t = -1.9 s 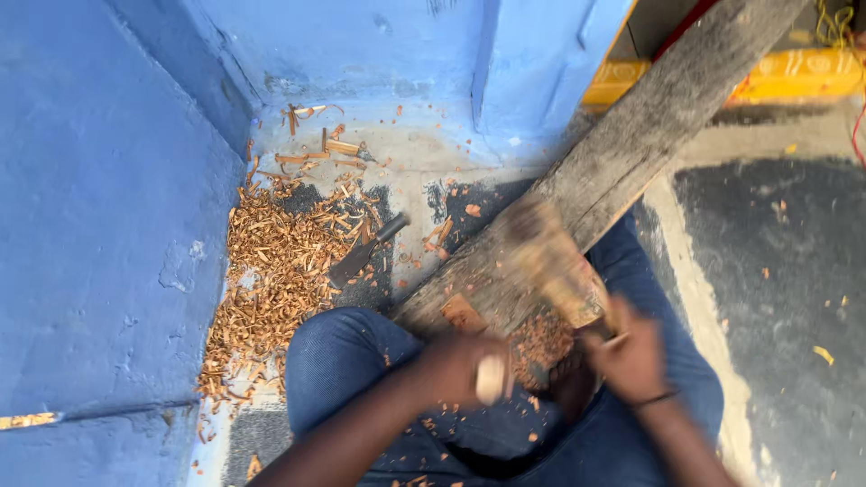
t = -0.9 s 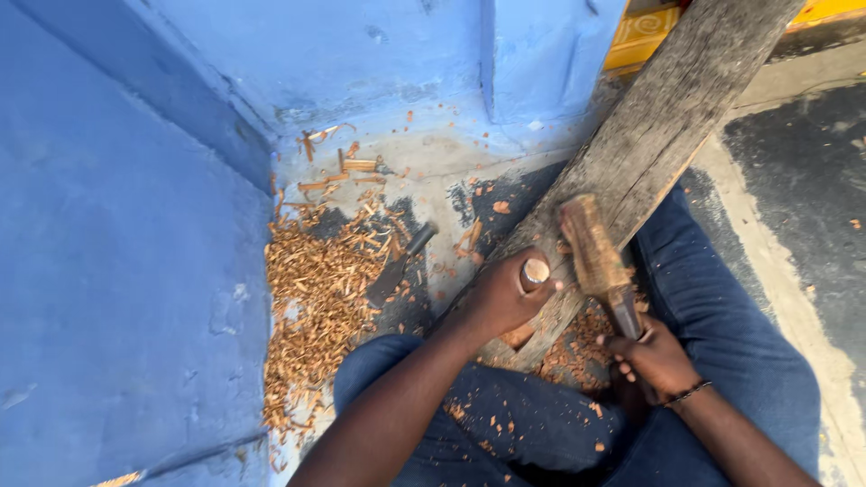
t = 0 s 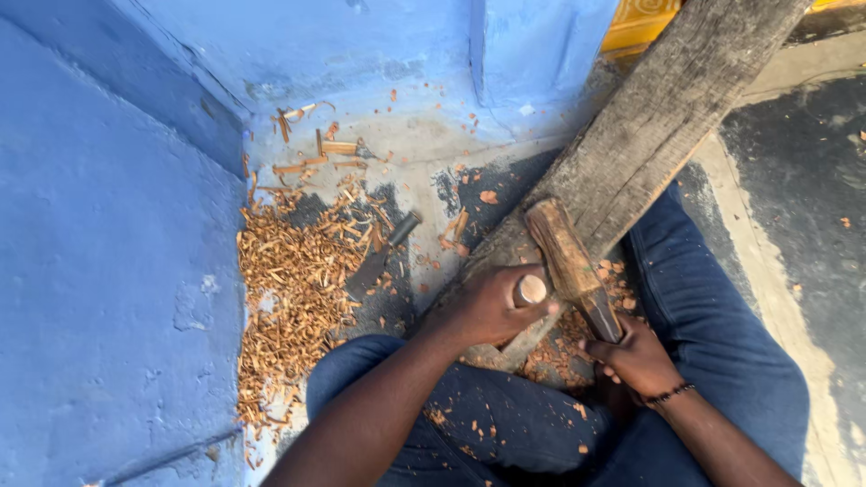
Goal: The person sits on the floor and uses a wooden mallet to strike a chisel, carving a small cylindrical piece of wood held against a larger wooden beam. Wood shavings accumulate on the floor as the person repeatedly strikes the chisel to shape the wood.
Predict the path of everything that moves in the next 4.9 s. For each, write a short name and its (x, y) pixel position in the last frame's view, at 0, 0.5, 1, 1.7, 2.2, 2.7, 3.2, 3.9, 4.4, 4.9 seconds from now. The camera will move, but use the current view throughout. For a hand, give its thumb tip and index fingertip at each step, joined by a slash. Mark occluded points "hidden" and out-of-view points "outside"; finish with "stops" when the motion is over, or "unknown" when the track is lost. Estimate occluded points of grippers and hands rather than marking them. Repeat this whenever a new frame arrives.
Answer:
wooden mallet: (578, 277) (580, 277) (580, 272) (577, 277) (579, 276) (575, 283) (561, 284) (579, 275) (865, 352) (755, 197)
wooden-handled chisel: (524, 294) (508, 292) (483, 281) (455, 274) (523, 309) (481, 295) (516, 313) (488, 283) (509, 290) (521, 280)
left hand: (552, 305)/(533, 299) (546, 302)/(517, 302) (532, 275)/(510, 284) (501, 270)/(488, 281) (558, 319)/(539, 319) (527, 292)/(505, 301) (550, 316)/(530, 319) (523, 278)/(503, 273) (543, 294)/(529, 287) (543, 293)/(540, 272)
right hand: (581, 347)/(594, 342) (581, 347)/(592, 332) (587, 343)/(594, 331) (581, 348)/(592, 339) (582, 348)/(593, 334) (582, 350)/(590, 333) (571, 350)/(582, 330) (591, 343)/(596, 334) (753, 369)/(762, 365) (683, 286)/(689, 280)

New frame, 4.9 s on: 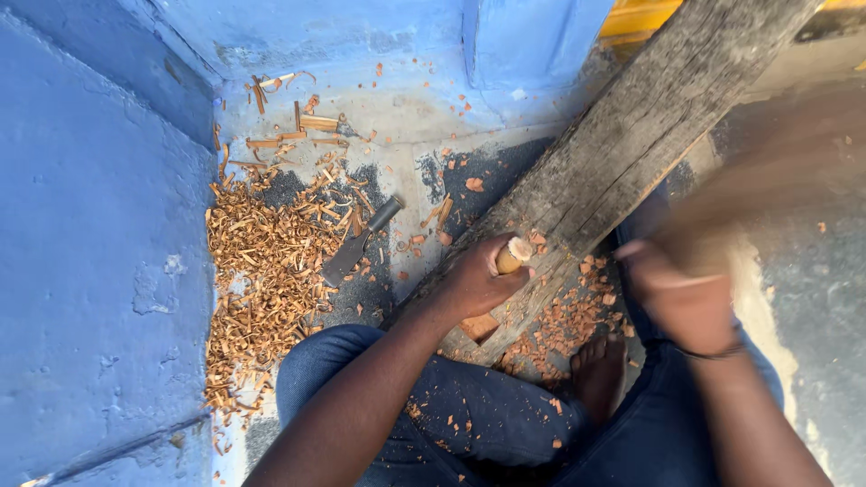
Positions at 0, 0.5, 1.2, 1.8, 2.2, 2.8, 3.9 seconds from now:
wooden mallet: (744, 183) (699, 233) (817, 229) (759, 249) (790, 243) (810, 335) (757, 310)
wooden-handled chisel: (506, 262) (530, 348) (517, 269) (511, 278) (522, 282) (522, 300) (483, 301)
left hand: (528, 276)/(525, 254) (539, 363)/(544, 323) (549, 285)/(542, 275) (549, 302)/(535, 293) (556, 296)/(547, 285) (561, 319)/(542, 309) (524, 307)/(501, 307)
right hand: (667, 271)/(673, 265) (638, 289)/(668, 275) (727, 266)/(722, 251) (662, 268)/(689, 258) (733, 256)/(732, 258) (778, 267)/(792, 240) (660, 255)/(703, 228)

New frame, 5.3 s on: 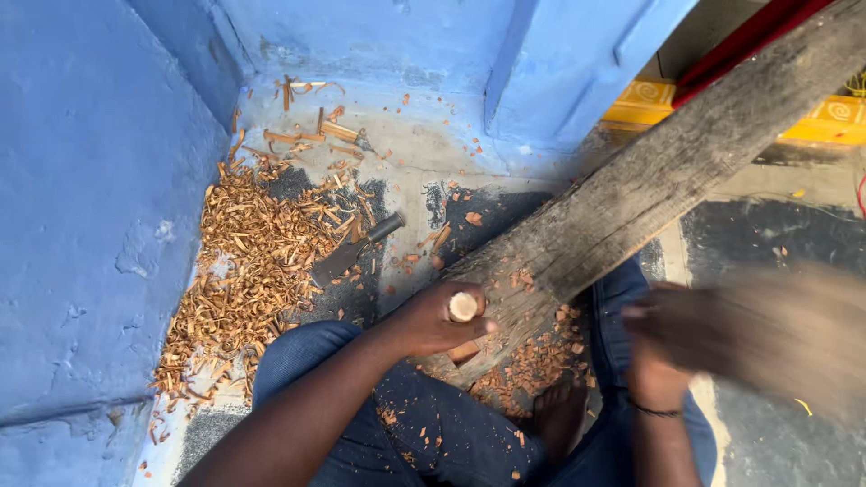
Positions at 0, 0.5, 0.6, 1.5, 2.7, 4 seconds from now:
wooden mallet: (758, 331) (551, 306) (569, 291) (530, 341) (575, 294) (563, 292)
wooden-handled chisel: (460, 311) (479, 319) (473, 335) hidden (449, 407) (482, 301)
left hand: (496, 328)/(473, 323) (508, 342)/(490, 333) (497, 363)/(492, 345) (482, 364)/(474, 345) (473, 437)/(461, 411) (505, 326)/(497, 314)
right hand: (671, 314)/(676, 290) (594, 334)/(599, 313) (583, 335)/(591, 308) (540, 361)/(563, 350) (567, 357)/(572, 337) (553, 353)/(560, 346)

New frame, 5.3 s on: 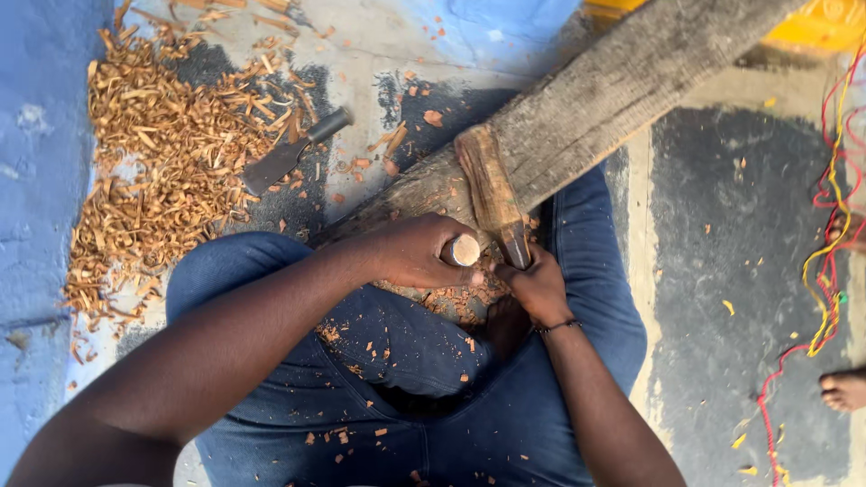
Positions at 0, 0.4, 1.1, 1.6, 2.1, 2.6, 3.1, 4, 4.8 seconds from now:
wooden-handled chisel: (453, 252) (449, 247) (446, 254) (445, 223) (402, 201) (418, 208) (455, 201) (386, 140) (415, 129)
left hand: (482, 281)/(476, 269) (477, 272)/(464, 261) (470, 280)/(460, 273) (478, 243)/(459, 244) (456, 224)/(436, 220) (463, 221)/(445, 218) (463, 222)/(471, 192) (425, 127)/(400, 129) (432, 127)/(430, 102)
right hand: (495, 268)/(502, 257) (492, 273)/(501, 263) (481, 274)/(489, 265) (503, 279)/(508, 266) (489, 284)/(497, 274) (484, 277)/(497, 267) (497, 264)/(520, 252) (423, 311)/(411, 271) (359, 265)/(379, 208)

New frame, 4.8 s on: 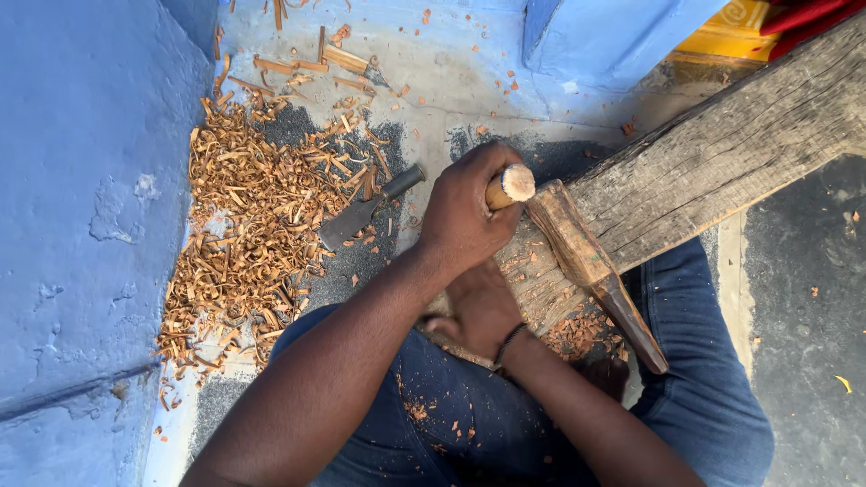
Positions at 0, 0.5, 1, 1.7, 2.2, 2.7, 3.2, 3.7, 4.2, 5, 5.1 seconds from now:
wooden mallet: (591, 266) (591, 266) (591, 266) (591, 266) (591, 266) (591, 266) (591, 266) (591, 266) (591, 266) (594, 285) (601, 301)
wooden-handled chisel: (499, 195) (512, 200) (512, 212) (516, 232) (512, 229) (497, 230) (493, 187) (494, 186) (484, 195) (483, 164) (468, 158)
left hand: (515, 192)/(516, 169) (526, 205)/(533, 160) (531, 221)/(524, 203) (549, 240)/(547, 229) (556, 245)/(553, 221) (496, 253)/(502, 234) (506, 249)/(517, 242) (512, 238)/(523, 229) (506, 245)/(509, 241) (492, 201)/(495, 200) (481, 185)/(482, 186)
right hand: (431, 321)/(449, 262) (452, 324)/(466, 272) (493, 339)/(505, 282) (574, 281)/(594, 245) (470, 335)/(471, 288) (486, 306)/(483, 281) (510, 280)/(497, 270) (511, 292)/(496, 287) (499, 296)/(484, 294) (570, 314)/(581, 294) (613, 335)/(634, 312)

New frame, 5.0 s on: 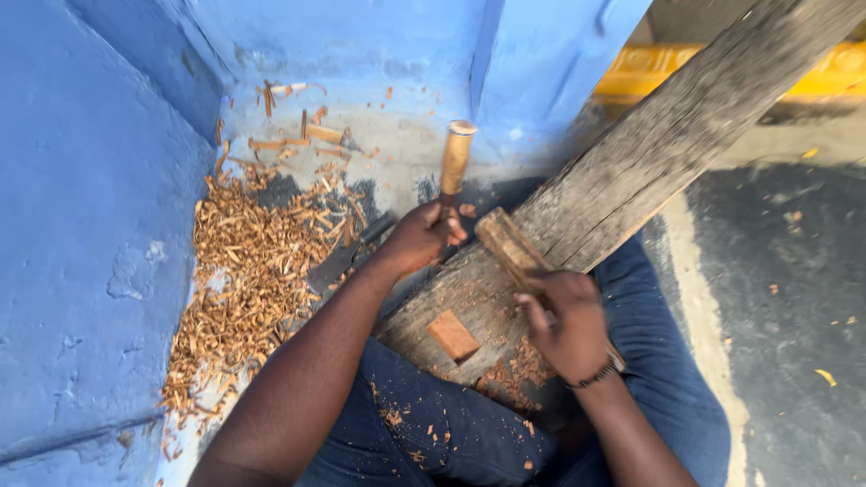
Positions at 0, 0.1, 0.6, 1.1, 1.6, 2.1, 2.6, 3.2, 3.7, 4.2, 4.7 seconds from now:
wooden mallet: (536, 273) (543, 286) (513, 304) (549, 318) (538, 323) (534, 329) (550, 321) (538, 336) (540, 333) (529, 346) (536, 354)
wooden-handled chisel: (448, 193) (433, 189) (197, 266) (273, 351) (270, 358) (295, 327) (320, 296) (469, 258) (463, 262) (453, 272) (463, 281)
long weathered wooden beam: (643, 156) (643, 156) (643, 156) (643, 156) (643, 156) (640, 163) (615, 159) (558, 222) stops
left hand: (458, 221)/(463, 222) (445, 209)/(448, 211) (236, 272)/(211, 244) (283, 371)/(289, 374) (306, 375)/(312, 382) (324, 347)/(328, 359) (324, 310)/(324, 327) (474, 261)/(473, 256) (466, 277)/(457, 266) (477, 286)/(462, 288) (486, 293)/(477, 281)
right hand: (526, 303)/(532, 285) (562, 316)/(574, 294) (549, 375)/(563, 350) (565, 397)/(585, 372) (553, 408)/(572, 381) (564, 417)/(577, 381) (572, 397)/(590, 361) (544, 394)/(570, 370) (561, 405)/(586, 373) (563, 383)/(575, 376) (576, 379)/(580, 385)

